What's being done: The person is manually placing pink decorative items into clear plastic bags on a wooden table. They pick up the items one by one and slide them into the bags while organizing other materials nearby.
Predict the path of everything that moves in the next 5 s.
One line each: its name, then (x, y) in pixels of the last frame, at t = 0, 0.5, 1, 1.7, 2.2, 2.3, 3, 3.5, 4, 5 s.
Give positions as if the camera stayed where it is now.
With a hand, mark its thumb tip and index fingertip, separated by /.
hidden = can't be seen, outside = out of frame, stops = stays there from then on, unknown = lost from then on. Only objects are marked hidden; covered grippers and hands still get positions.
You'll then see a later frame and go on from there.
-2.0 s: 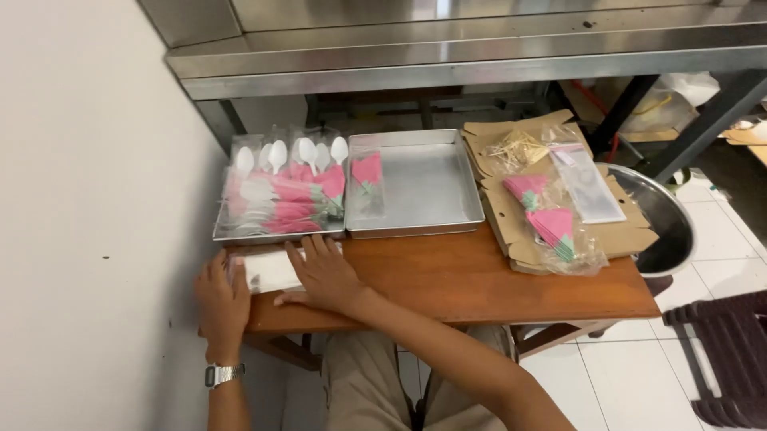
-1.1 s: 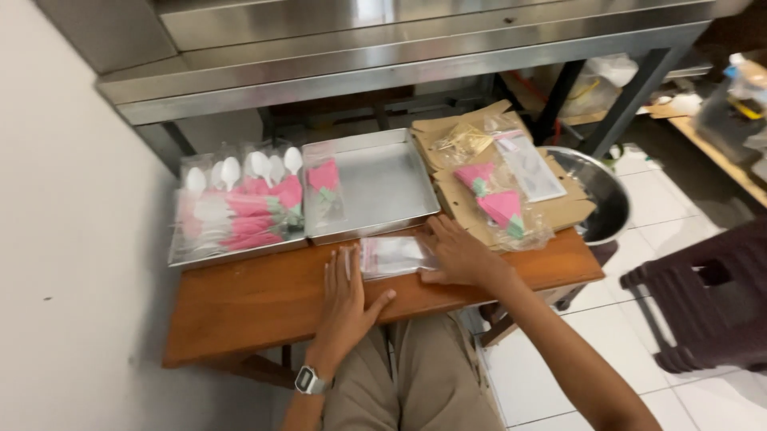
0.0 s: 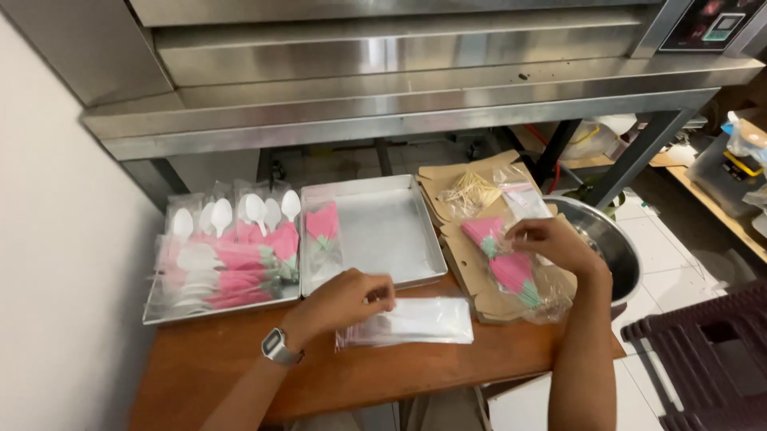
clear plastic bag: hidden (386, 267) (385, 270) (382, 272) (379, 263) (381, 280) (378, 293) (376, 290) (376, 281) (368, 266)
pink and green folded paper flower: hidden hidden hidden hidden hidden hidden hidden (508, 269) (512, 230) (505, 217)
left hand: (393, 308)/(390, 306) (374, 258)/(376, 235) (365, 243)/(352, 217) (372, 247)/(372, 240) (379, 249)/(374, 229) (382, 252)/(372, 234) (384, 255)/(389, 247) (382, 252)/(386, 243) (377, 248)/(380, 240) (372, 247)/(375, 242)
right hand: (510, 247)/(509, 239) (386, 272)/(378, 253) (386, 246)/(385, 240) (382, 251)/(383, 251) (385, 263)/(380, 240) (382, 261)/(389, 242) (460, 230)/(457, 230) (514, 269)/(517, 257) (517, 224)/(518, 213) (512, 220)/(508, 197)

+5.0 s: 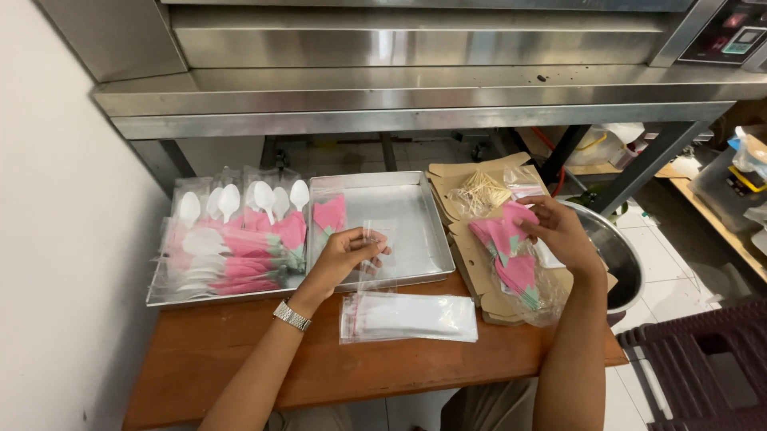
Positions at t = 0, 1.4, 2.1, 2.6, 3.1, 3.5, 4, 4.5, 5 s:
clear plastic bag: (376, 265) (368, 284) (367, 291) (375, 278) (374, 279) (376, 280) (375, 288) (378, 280) (377, 280)
pink and green folded paper flower: (515, 223) (389, 238) (390, 245) (389, 243) (383, 246) (383, 248) (383, 256) stops
left hand: (382, 245)/(384, 241) (391, 257)/(391, 244) (385, 253)/(386, 253) (393, 266)/(389, 259) (394, 263)/(396, 248) (392, 266)/(392, 247) (393, 272)/(394, 242) (392, 267)/(391, 234) (392, 271)/(393, 236)
right hand: (523, 226)/(519, 203) (392, 248)/(392, 236) (393, 262)/(385, 235) (392, 258)/(382, 214) (391, 252)/(381, 220) (394, 253)/(381, 219) (394, 266)/(375, 222) stops

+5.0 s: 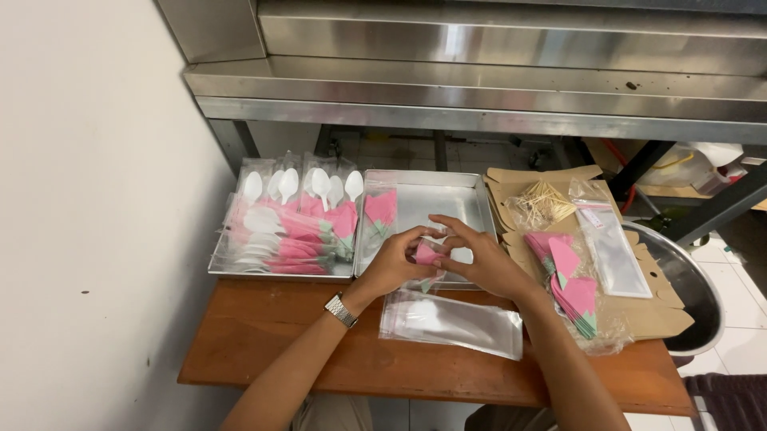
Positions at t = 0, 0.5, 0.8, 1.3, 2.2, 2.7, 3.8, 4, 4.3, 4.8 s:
clear plastic bag: (424, 281) (427, 275) (425, 270) (412, 249) (381, 224) (380, 220) (381, 212) stops
pink and green folded paper flower: (428, 259) (430, 262) (427, 259) (414, 241) (383, 211) (382, 207) (383, 200) (382, 208) stops
left hand: (440, 274)/(445, 238) (439, 268)/(441, 227) (437, 259)/(433, 220) (431, 237)/(404, 194) (373, 198)/(368, 182) (379, 208)/(384, 204) (383, 230)/(397, 213) (403, 234)/(412, 217) (418, 244)/(423, 240) (416, 245)/(421, 239)
right hand: (438, 267)/(427, 220) (439, 254)/(428, 211) (443, 249)/(442, 202) (443, 243)/(453, 199) (398, 232)/(400, 217) (382, 265)/(383, 234) (389, 257)/(392, 226) (417, 226)/(416, 216) (467, 285)/(462, 297) (440, 342)/(437, 339)

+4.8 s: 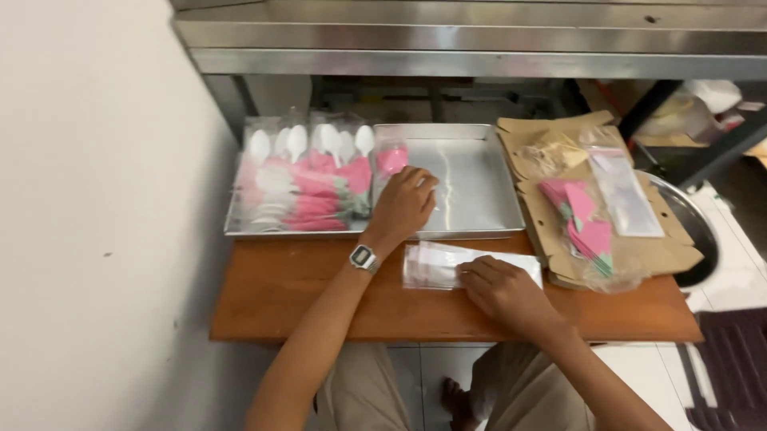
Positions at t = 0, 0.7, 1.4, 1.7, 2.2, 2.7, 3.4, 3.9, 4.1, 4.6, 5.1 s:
clear plastic bag: (461, 266) (447, 192) (455, 204) (456, 204) (431, 212) (453, 202) (438, 229) (437, 221) (436, 224) (442, 219) (446, 206)
pink and green folded paper flower: hidden hidden (590, 190) (590, 190) (591, 190) (591, 191) (534, 138) (496, 140) (493, 147) (474, 170) (468, 179)
left hand: (432, 193)/(437, 186) (437, 163)/(437, 155) (464, 169)/(465, 168) (459, 164)/(463, 161) (436, 166)/(444, 167) (465, 178)/(462, 175) (470, 192)/(462, 180) (476, 195)/(464, 182) (475, 197)/(463, 184) (466, 197)/(461, 189) (457, 196)/(456, 195)
right hand: (465, 283)/(461, 280) (450, 179)/(451, 172) (462, 184)/(460, 187) (462, 184)/(450, 177) (566, 162)/(567, 167) (571, 195)/(579, 184) (535, 149)/(537, 143) (494, 149)/(503, 146) (493, 154)/(499, 152) (476, 178)/(477, 170) (477, 174)/(476, 176)

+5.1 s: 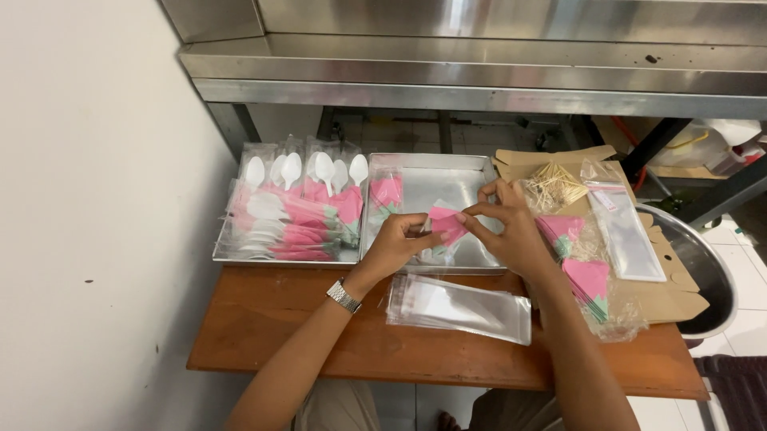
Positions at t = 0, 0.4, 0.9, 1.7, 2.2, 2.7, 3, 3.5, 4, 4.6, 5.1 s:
clear plastic bag: (430, 248) (421, 259) (429, 256) (427, 262) (428, 262) (432, 257) (438, 243) (431, 226) (377, 208) stops
pink and green folded paper flower: (446, 226) (445, 227) (447, 232) (441, 238) (435, 249) (439, 245) (441, 237) (431, 209) (376, 197) stops
left hand: (442, 238)/(441, 236) (454, 237)/(451, 234) (447, 242)/(448, 233) (454, 240)/(455, 226) (455, 242)/(458, 230) (455, 244)/(456, 224) (449, 243)/(447, 233) (395, 195)/(380, 170) (360, 185)/(356, 165) (370, 188)/(373, 179) (377, 192)/(380, 182)
right hand: (461, 218)/(460, 220) (459, 227)/(458, 218) (454, 242)/(447, 203) (454, 238)/(442, 198) (450, 259)/(439, 198) (455, 249)/(447, 190) (461, 231)/(465, 177) (445, 210)/(447, 194) (393, 195)/(403, 184) (383, 204)/(396, 198) (391, 253)/(392, 196)

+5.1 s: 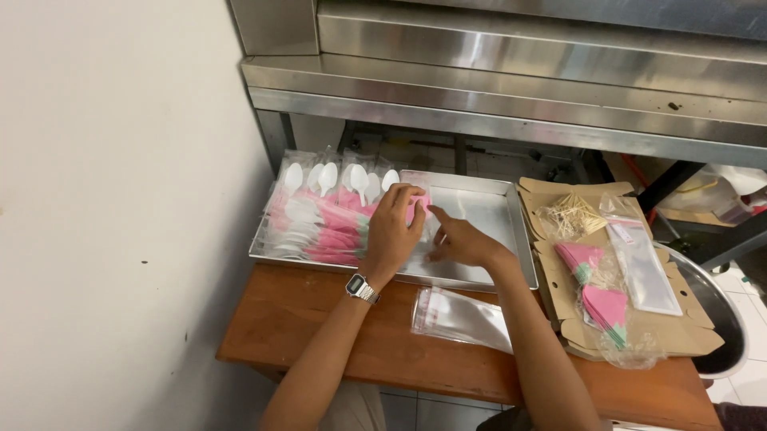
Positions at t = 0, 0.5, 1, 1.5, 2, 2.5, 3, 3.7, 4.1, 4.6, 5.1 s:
clear plastic bag: (415, 221) (414, 215) (416, 216) (415, 217) (417, 214) (416, 213) (415, 205) (414, 215) stops
clear plastic bag: hidden hidden hidden hidden hidden hidden hidden hidden (470, 322) (463, 321) (501, 250)
left hand: (419, 205)/(423, 196) (420, 207)/(424, 198) (420, 205)/(424, 200) (421, 206)/(424, 202) (420, 207)/(424, 203) (421, 206)/(424, 201) (432, 216)/(434, 212) (462, 257)/(461, 259) (476, 250)/(479, 254) (463, 240)/(474, 241) (475, 242)/(481, 222)
right hand: (425, 263)/(428, 211) (426, 274)/(422, 215) (423, 275)/(420, 237) (433, 268)/(423, 247) (417, 234)/(439, 209) (421, 223)/(434, 217) (434, 222)/(443, 212) (460, 350)/(468, 327) (466, 342)/(469, 342) (467, 335)/(462, 332) (498, 254)/(497, 252)

